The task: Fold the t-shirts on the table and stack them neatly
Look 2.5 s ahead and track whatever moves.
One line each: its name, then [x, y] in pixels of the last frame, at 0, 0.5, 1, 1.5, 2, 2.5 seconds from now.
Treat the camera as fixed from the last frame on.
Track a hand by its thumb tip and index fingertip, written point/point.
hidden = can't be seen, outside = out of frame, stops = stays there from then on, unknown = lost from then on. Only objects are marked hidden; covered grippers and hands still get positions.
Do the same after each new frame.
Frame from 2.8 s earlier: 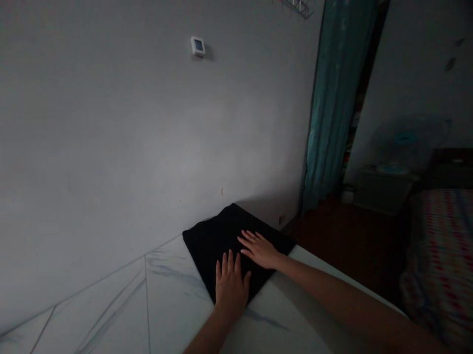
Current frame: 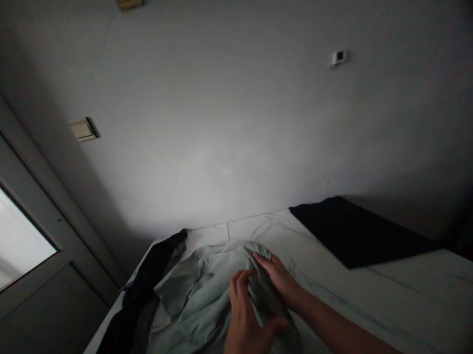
light grey-green t-shirt: [214, 305] [279, 309] [254, 275] [318, 254] hidden hidden
left hand: [279, 319]/[253, 275] [245, 253]/[240, 235] [212, 145]/[209, 146] [156, 166]/[163, 163] [169, 154]/[163, 132] [140, 109]/[140, 116]
right hand: [252, 252]/[245, 258] [260, 283]/[247, 249] [274, 271]/[265, 274] [317, 120]/[300, 123] [323, 6]/[315, 37] [311, 45]/[308, 72]

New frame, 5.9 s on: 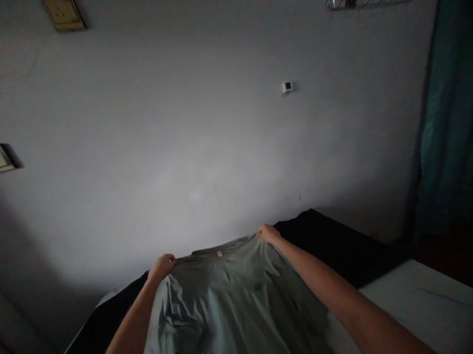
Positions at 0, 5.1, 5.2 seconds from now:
light grey-green t-shirt: [233, 315] outside outside
right hand: [257, 235]/[260, 240] [332, 338]/[337, 346] [278, 271]/[278, 276]

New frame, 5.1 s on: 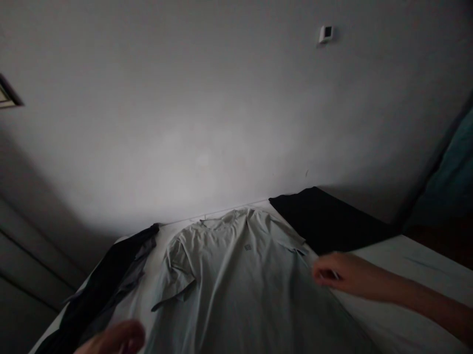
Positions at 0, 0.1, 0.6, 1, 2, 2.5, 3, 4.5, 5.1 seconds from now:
light grey-green t-shirt: [240, 295] [240, 295] [226, 266] [224, 266] [233, 270] [230, 278] [229, 279] [226, 264] [235, 267]
right hand: [317, 279]/[319, 285] [276, 230]/[275, 234] [244, 213]/[242, 212] [243, 207]/[242, 209] [276, 221]/[279, 218] [291, 228]/[291, 230] [293, 234]/[295, 233] [265, 212]/[267, 211] [266, 209]/[268, 208]

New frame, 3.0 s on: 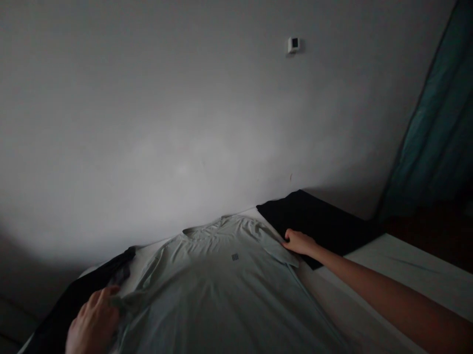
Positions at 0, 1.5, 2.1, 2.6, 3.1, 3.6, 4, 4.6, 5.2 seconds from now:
light grey-green t-shirt: [218, 305] [216, 285] [227, 287] [226, 291] [218, 302] [223, 311] [220, 309] [221, 318] [221, 318]
left hand: [110, 310]/[124, 297] [258, 240]/[255, 230] [229, 216]/[231, 217] [228, 218]/[230, 213] [193, 252]/[195, 241] [161, 253]/[156, 258] [159, 248]/[162, 245] [186, 253]/[189, 242] [201, 269]/[204, 255]
right hand: [283, 244]/[285, 243] [253, 222]/[255, 220] [254, 218]/[256, 217] [256, 215]/[256, 215] [210, 260]/[208, 245] [236, 233]/[236, 224] [234, 234]/[235, 224] [218, 244]/[217, 233] [208, 264]/[208, 252]

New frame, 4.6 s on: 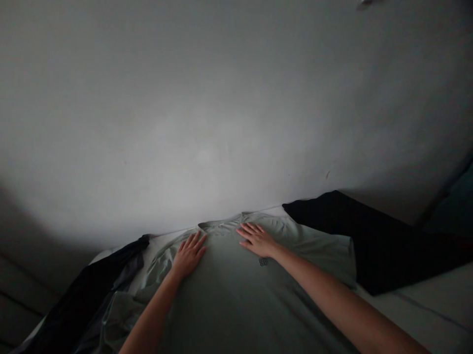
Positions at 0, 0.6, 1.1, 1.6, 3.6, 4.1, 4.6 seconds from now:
light grey-green t-shirt: [229, 310] [229, 310] [229, 310] [229, 310] [232, 339] [236, 350] outside
left hand: [203, 249]/[205, 236] [221, 270]/[223, 253] [192, 329]/[194, 296] outside/[167, 325] unknown
right hand: [239, 243]/[237, 230] [229, 266]/[228, 251] [262, 300]/[258, 272] [296, 294]/[297, 269] outside [393, 342]/[391, 342] [382, 342]/[373, 333]

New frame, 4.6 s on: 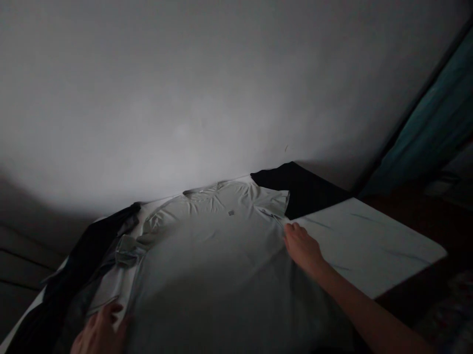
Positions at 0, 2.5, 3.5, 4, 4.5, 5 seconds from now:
left hand: [136, 303]/[135, 300] [175, 323]/[172, 296] [203, 246]/[204, 231] [166, 254]/[161, 241] [196, 218]/[196, 208] [179, 211]/[179, 203]
right hand: [284, 236]/[282, 235] [282, 270]/[277, 259] [217, 246]/[210, 232] [245, 228]/[245, 213] [210, 217]/[204, 209] [223, 198]/[220, 191]

